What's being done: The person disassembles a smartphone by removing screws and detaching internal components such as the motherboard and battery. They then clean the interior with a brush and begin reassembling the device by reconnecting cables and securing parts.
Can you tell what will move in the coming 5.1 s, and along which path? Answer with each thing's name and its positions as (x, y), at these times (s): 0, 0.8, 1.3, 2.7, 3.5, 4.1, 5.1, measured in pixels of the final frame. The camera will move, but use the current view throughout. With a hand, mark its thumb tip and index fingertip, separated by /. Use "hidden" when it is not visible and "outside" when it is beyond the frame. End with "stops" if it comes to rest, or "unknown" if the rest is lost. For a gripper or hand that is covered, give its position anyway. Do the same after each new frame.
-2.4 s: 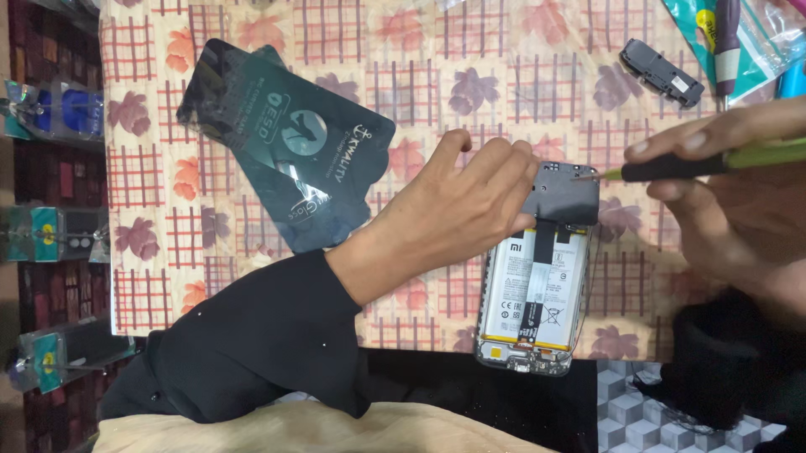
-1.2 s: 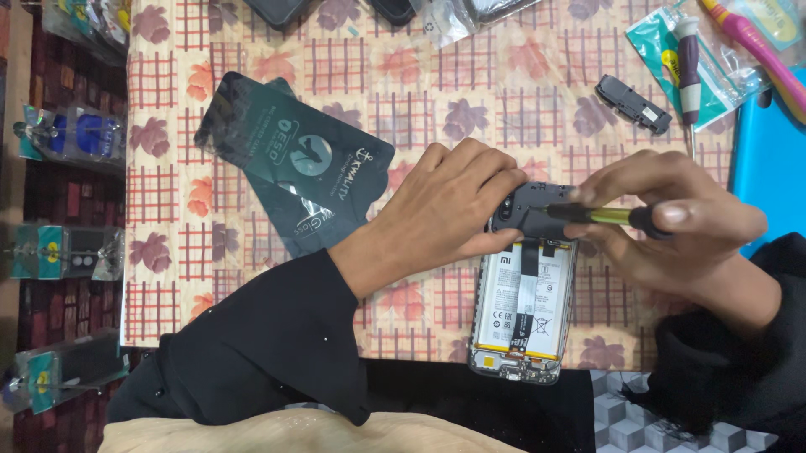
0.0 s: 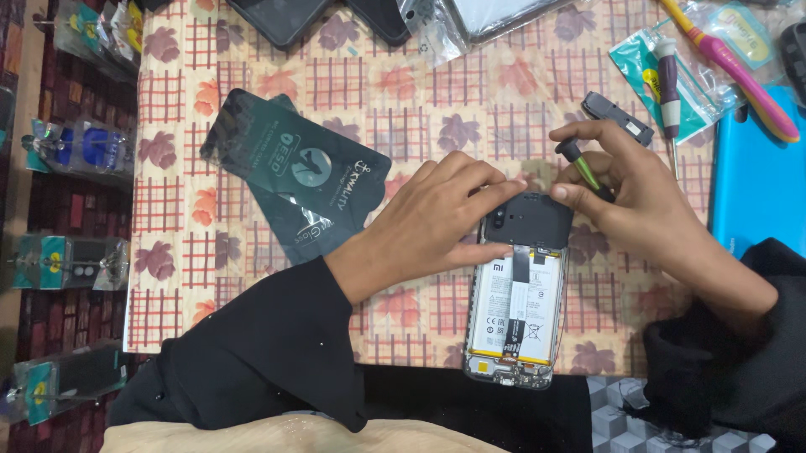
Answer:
green and black screwdriver: (586, 172) (609, 177) (554, 235) (540, 256) (546, 253) (558, 259) (584, 242)
black motherboard cover: (529, 221) (528, 214) (510, 173) (531, 212) (530, 210) (532, 210) (525, 213)
left hand: (506, 258)/(520, 184) (505, 253)/(520, 182) (497, 212)/(490, 144) (515, 257)/(523, 191) (514, 257)/(517, 187) stops
right hand: (552, 195)/(555, 139) (568, 191)/(577, 137) (546, 259)/(521, 206) (555, 249)/(542, 235) (556, 242)/(532, 218) (570, 247)/(539, 226) (565, 242)/(550, 200)

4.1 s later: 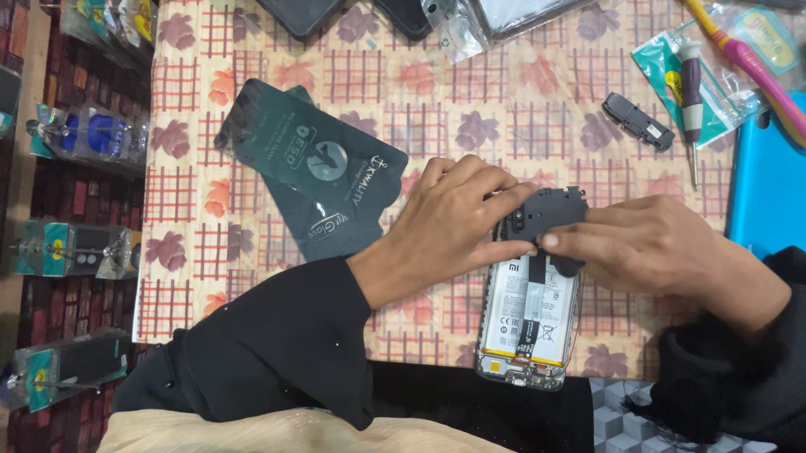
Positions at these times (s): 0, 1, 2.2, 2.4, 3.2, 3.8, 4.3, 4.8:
green and black screwdriver: (568, 263) (595, 246) (638, 153) (630, 154) (623, 171) (598, 196) (607, 167) (595, 173)
black motherboard cover: (545, 213) (539, 216) (447, 120) stops
phone motherboard: (555, 227) (555, 227) (555, 227) (555, 227) (555, 227) (555, 227) (542, 207) (551, 214)
opened smartphone frame: (531, 292) (531, 292) (531, 292) (530, 289) (527, 270) stops
left hand: (527, 259)/(529, 191) (521, 261)/(527, 188) (522, 279)/(548, 187) (504, 336)/(549, 201) (510, 299)/(524, 177) (510, 302)/(523, 177) (525, 262)/(532, 184) (534, 195)/(532, 183)
right hand: (579, 251)/(551, 229) (575, 246)/(563, 203) (601, 187)/(673, 114) (595, 185)/(671, 113) (604, 194)/(644, 96) (578, 234)/(585, 122) (574, 194)/(585, 123) (570, 195)/(582, 127)

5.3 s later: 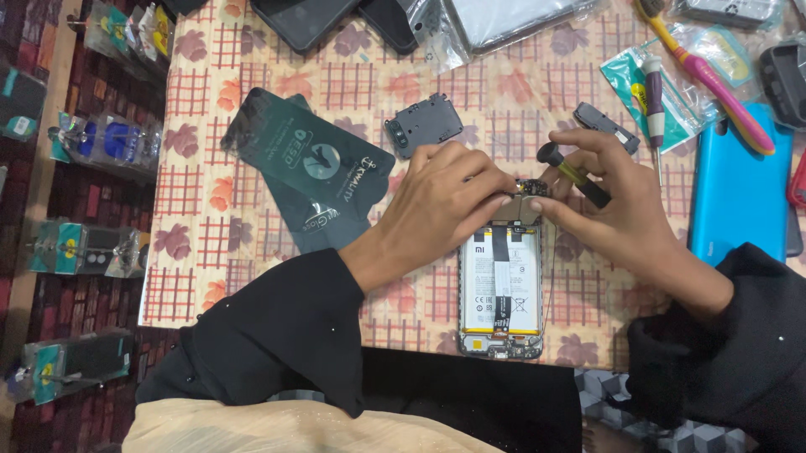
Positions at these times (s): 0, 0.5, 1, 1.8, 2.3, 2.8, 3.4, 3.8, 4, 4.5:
green and black screwdriver: (576, 176) (623, 224) (607, 218) (577, 256) (548, 268) (550, 264) (612, 255) (601, 258) (611, 254) (634, 194)
phone motherboard: (515, 204) (504, 197) (499, 195) (497, 198) (499, 206) (502, 205) (504, 201) (504, 202) (503, 204) (452, 119)
left hand: (504, 204)/(508, 188) (498, 212)/(502, 182) (498, 215)/(501, 181) (496, 217)/(501, 184) (498, 221)/(506, 183) (497, 218)/(509, 183) (497, 218)/(509, 182) (497, 218)/(509, 183) (498, 219)/(509, 187) (456, 147)/(455, 139)
right hand: (537, 205)/(557, 138) (579, 202)/(570, 213) (575, 216)/(577, 212) (562, 279)/(546, 258) (567, 272)/(534, 264) (565, 264)/(535, 257) (589, 243)/(578, 239) (583, 255)/(571, 247) (594, 252)/(589, 249) (594, 223)/(591, 166)

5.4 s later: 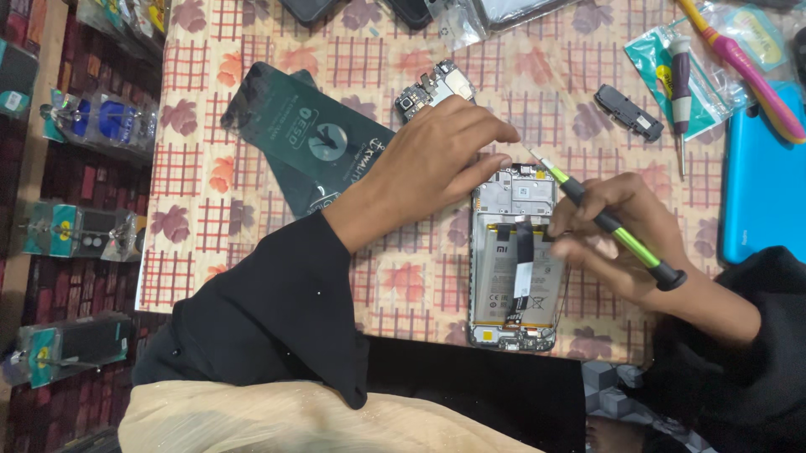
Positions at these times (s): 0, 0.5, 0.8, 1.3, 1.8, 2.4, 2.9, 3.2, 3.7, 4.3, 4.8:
green and black screwdriver: (604, 219) (759, 97) (674, 96) (554, 284) (557, 289) (556, 295) (704, 144) (676, 129) (721, 84) (679, 95) (679, 95)
white phone battery: (518, 274) (660, 131) (632, 139) (626, 143) stops
small charging circuit board: (523, 337) (523, 337) (523, 337) (511, 305) (509, 299) (509, 301) (647, 134) (629, 139) (615, 169) stops
pink and yellow toothbrush: (737, 62) (737, 62) (737, 62) (737, 62) (737, 62) (737, 62) (737, 62) (737, 62) (737, 62) (768, 39) (622, 165)
opened smartphone frame: (515, 255) (508, 254) (507, 249) (503, 230) (499, 229) (500, 229) (502, 226) (502, 225) (502, 225) (506, 225) (507, 234)
left hand: (503, 165)/(506, 140) (506, 257)/(526, 197) (502, 281)/(538, 198) (490, 257)/(527, 175) (488, 257)/(525, 176) (493, 261)/(526, 174) (496, 260)/(528, 174) (495, 262)/(525, 171) (496, 259)/(524, 171) (499, 254)/(524, 174) (532, 317)/(530, 307)
right hand: (558, 249)/(583, 214) (723, 130)/(715, 101) (672, 117)/(684, 93) (562, 307)/(548, 293) (567, 309)/(549, 301) (567, 323)/(550, 301) (668, 204)/(664, 164) (690, 154)/(679, 134) (734, 113)/(726, 96) (788, 78)/(784, 84) (660, 187)/(658, 171)

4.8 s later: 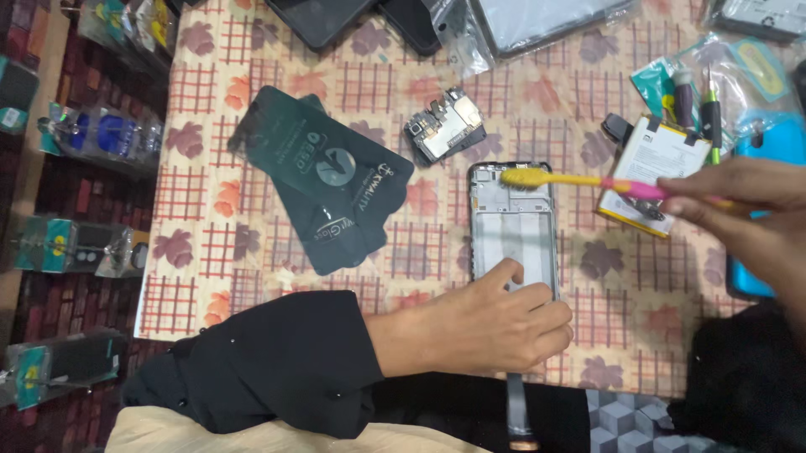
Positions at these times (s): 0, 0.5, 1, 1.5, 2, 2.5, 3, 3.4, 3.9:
pink and yellow toothbrush: (640, 190) (590, 195) (596, 214) (627, 191) (655, 182) (663, 190) (661, 173) (631, 243) (611, 255)
left hand: (540, 338)/(538, 329) (531, 338)/(534, 331) (533, 341)/(538, 337) (527, 344)/(535, 336) (550, 349)/(524, 301) (500, 254)/(501, 244) (491, 246)/(511, 237) (498, 202)/(501, 192) (515, 428)/(502, 387)
right hand: (671, 204)/(670, 187) (619, 216)/(628, 200) (620, 227)/(621, 212) (650, 212)/(651, 204) (683, 201)/(683, 191) (693, 214)/(697, 203) (692, 185)/(694, 179) (655, 237)/(647, 231) (638, 242)/(630, 246)

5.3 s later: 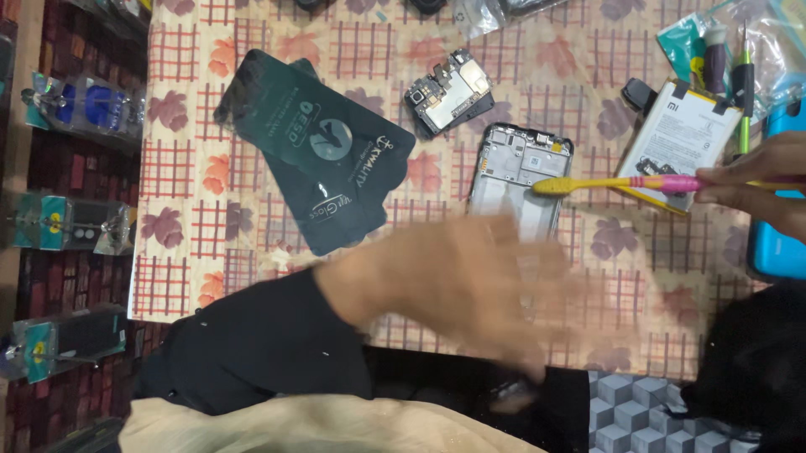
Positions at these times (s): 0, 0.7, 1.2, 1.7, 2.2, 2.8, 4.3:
small charging circuit board: (659, 170) (659, 170) (659, 170) (659, 170) (659, 170) (788, 176) (510, 305)
pink and yellow toothbrush: (678, 184) (664, 264) (607, 261) outside (771, 73) stops
left hand: (537, 380)/(620, 332) (484, 281)/(538, 194) (501, 284)/(544, 180) (498, 275)/(548, 177) (501, 278)/(543, 181) (503, 279)/(545, 183) (508, 271)/(545, 178)
right hand: (708, 226)/(686, 207) (690, 273)/(670, 256) (653, 274)/(637, 260) (701, 237)/(685, 206) (678, 207)/(687, 159) (743, 163)/(737, 158) (542, 321)/(531, 302)

